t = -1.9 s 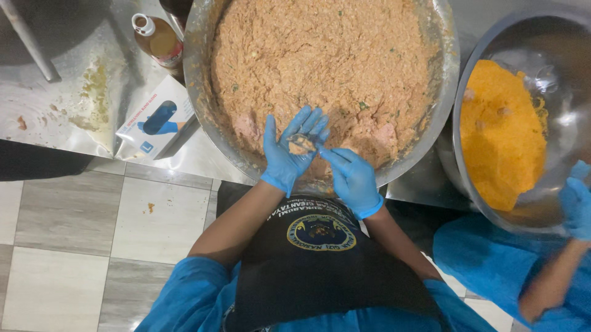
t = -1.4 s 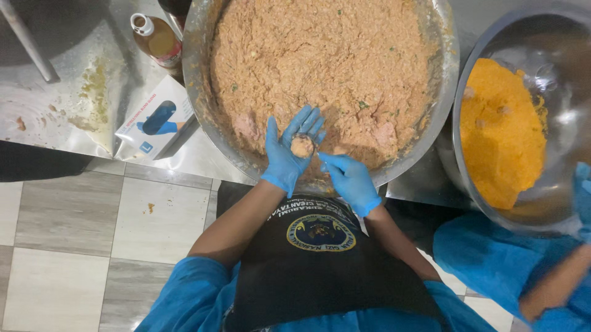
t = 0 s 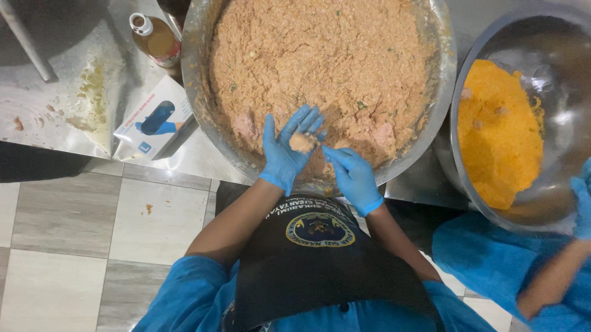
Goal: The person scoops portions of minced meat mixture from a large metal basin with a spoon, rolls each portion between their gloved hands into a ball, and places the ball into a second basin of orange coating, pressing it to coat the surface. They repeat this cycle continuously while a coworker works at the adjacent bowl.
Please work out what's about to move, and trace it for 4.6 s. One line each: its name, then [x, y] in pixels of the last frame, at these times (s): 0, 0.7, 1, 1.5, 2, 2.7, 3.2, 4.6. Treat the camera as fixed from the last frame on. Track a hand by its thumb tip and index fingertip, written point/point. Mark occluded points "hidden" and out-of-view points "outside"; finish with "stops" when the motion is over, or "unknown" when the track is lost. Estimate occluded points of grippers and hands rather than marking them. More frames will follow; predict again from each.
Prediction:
metal spoon: [319, 144] [308, 154] [310, 149] [321, 140] [310, 159] [324, 141] [315, 145] [311, 150]
left hand: [267, 116]/[307, 107] [262, 122]/[293, 106] [262, 119]/[294, 103] [267, 116]/[305, 106] stops
right hand: [333, 163]/[324, 150] [318, 167]/[311, 157] [323, 164]/[315, 153] [339, 162]/[328, 145] [324, 169]/[317, 159] [338, 164]/[330, 148] [327, 163]/[318, 151] [331, 168]/[319, 154]

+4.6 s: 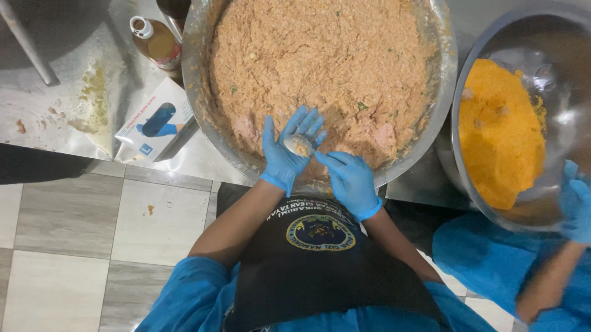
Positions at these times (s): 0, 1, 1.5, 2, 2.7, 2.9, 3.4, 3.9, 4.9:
metal spoon: [311, 151] [315, 166] [487, 157] [498, 147] [315, 134] [312, 138] [315, 164] [317, 144] [345, 142]
minced meat ball: [298, 146] [304, 157] [490, 144] [462, 150] [462, 150] hidden hidden hidden hidden
left hand: [266, 117]/[304, 108] [269, 119]/[305, 115] [265, 120]/[299, 117] [257, 119]/[291, 114] [224, 120]/[255, 101] [224, 123]/[255, 103] [231, 122]/[263, 104] [236, 119]/[270, 104] [235, 120]/[269, 104]
right hand: [332, 169]/[320, 155] [334, 177]/[325, 168] [480, 163]/[483, 153] [497, 151]/[500, 143] [330, 144]/[319, 135] [328, 145]/[313, 138] [333, 166]/[316, 164] [332, 154]/[317, 145] [360, 155]/[350, 147]

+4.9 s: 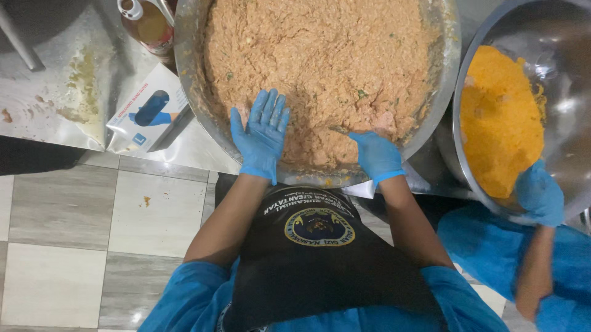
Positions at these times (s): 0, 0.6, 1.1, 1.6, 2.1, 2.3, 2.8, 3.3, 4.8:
metal spoon: [344, 131] [325, 142] [330, 135] [323, 149] [318, 159] [326, 152] [319, 136] [330, 123] [368, 103]
minced meat ball: hidden hidden hidden hidden [306, 159] [310, 152] [305, 132] [300, 128] [292, 129]
left hand: [232, 108]/[266, 92] [233, 106]/[268, 91] [237, 107]/[271, 92] [239, 105]/[273, 91] [234, 104]/[269, 89] [235, 102]/[268, 88] [282, 105]/[310, 104] [279, 101]/[309, 95] [282, 109]/[300, 104]
right hand: [359, 145]/[349, 136] [345, 147]/[329, 144] [347, 146]/[334, 138] [333, 154]/[323, 149] [327, 160]/[317, 157] [335, 155]/[326, 150] [342, 151]/[329, 138] [348, 145]/[341, 130] [374, 129]/[373, 117]

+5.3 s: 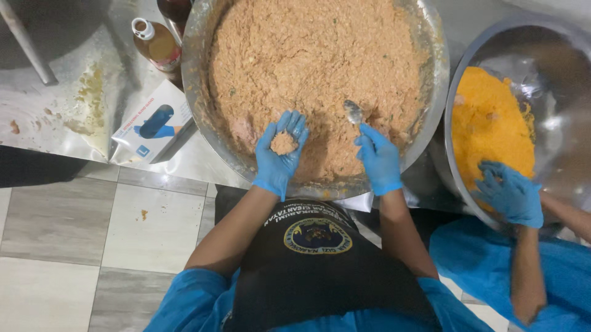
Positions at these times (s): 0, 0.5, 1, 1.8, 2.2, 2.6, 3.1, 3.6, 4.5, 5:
metal spoon: [356, 118] [308, 150] [316, 154] [324, 180] [337, 160] [351, 141] [326, 144] [350, 130] [349, 131] [326, 148]
minced meat ball: [284, 143] [294, 138] [306, 138] [319, 183] [332, 159] [320, 140] [321, 127] [326, 132] [321, 130] [327, 130]
left hand: [270, 124]/[288, 111] [280, 120]/[297, 108] [279, 117]/[306, 114] [301, 138]/[327, 132] [305, 127]/[332, 127] [305, 112]/[329, 108] [300, 103]/[331, 100] [304, 102]/[333, 100] [305, 100]/[336, 99] [299, 105]/[331, 102]
right hand: [362, 142]/[360, 130] [313, 164]/[309, 155] [320, 169]/[315, 158] [331, 192]/[327, 183] [343, 178]/[337, 167] [354, 166]/[351, 151] [334, 154]/[327, 147] [354, 157]/[352, 141] [355, 155]/[351, 143] [337, 159]/[330, 150]

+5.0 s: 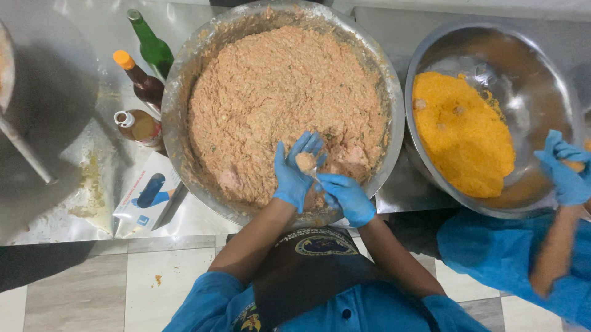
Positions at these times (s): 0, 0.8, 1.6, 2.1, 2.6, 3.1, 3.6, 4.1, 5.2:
metal spoon: [314, 175] [315, 176] [460, 164] [482, 161] [374, 160] [292, 176] [296, 198] [301, 187] [318, 189]
minced meat ball: [306, 161] [304, 166] [465, 152] [469, 157] stops
left hand: [279, 143]/[308, 133] [280, 139]/[309, 131] [257, 141]/[283, 134] [251, 142]/[277, 134] [237, 141]/[265, 129] [222, 141]/[250, 123] [221, 144]/[250, 125] [223, 147]/[252, 128] [236, 142]/[265, 125]
right hand: [326, 183]/[318, 177] [324, 183]/[319, 176] [456, 161]/[456, 157] [476, 160]/[480, 152] [389, 177]/[386, 165] [314, 179]/[299, 176] [310, 198]/[298, 197] [317, 189]/[304, 187] [332, 190]/[317, 188]

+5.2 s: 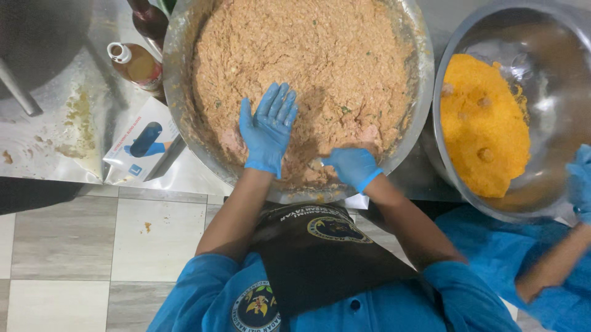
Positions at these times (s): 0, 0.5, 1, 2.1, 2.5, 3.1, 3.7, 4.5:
metal spoon: [320, 162] [327, 158] [326, 166] [320, 175] [324, 136] [334, 126] [321, 146] [323, 143]
minced meat ball: hidden hidden hidden [307, 178] [311, 134] stops
left hand: [242, 100]/[275, 86] [249, 100]/[282, 88] [250, 100]/[283, 88] [253, 102]/[288, 91] [273, 105]/[301, 98] [289, 108]/[318, 103] stops
right hand: [335, 166]/[319, 161] [341, 163]/[331, 160] [343, 167]/[331, 166] [326, 173]/[320, 174] [336, 147]/[328, 139] [350, 148]/[344, 135] [330, 155]/[324, 147] [332, 156]/[328, 147]

